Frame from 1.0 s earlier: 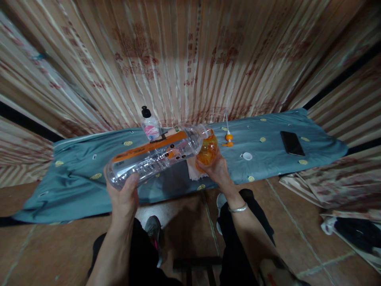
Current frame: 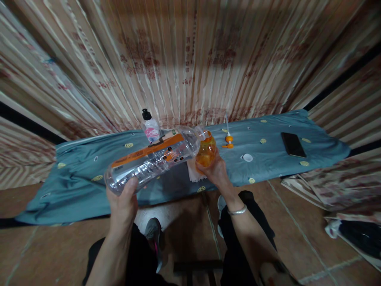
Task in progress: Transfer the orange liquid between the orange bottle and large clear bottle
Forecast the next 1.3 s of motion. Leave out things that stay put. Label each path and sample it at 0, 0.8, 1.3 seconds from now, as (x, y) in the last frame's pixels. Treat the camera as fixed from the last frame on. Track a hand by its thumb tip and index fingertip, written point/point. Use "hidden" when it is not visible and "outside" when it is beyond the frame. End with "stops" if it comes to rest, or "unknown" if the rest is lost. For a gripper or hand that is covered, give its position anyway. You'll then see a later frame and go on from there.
left hand: (139, 174)/(131, 162) (151, 189)/(126, 164) (156, 190)/(130, 169)

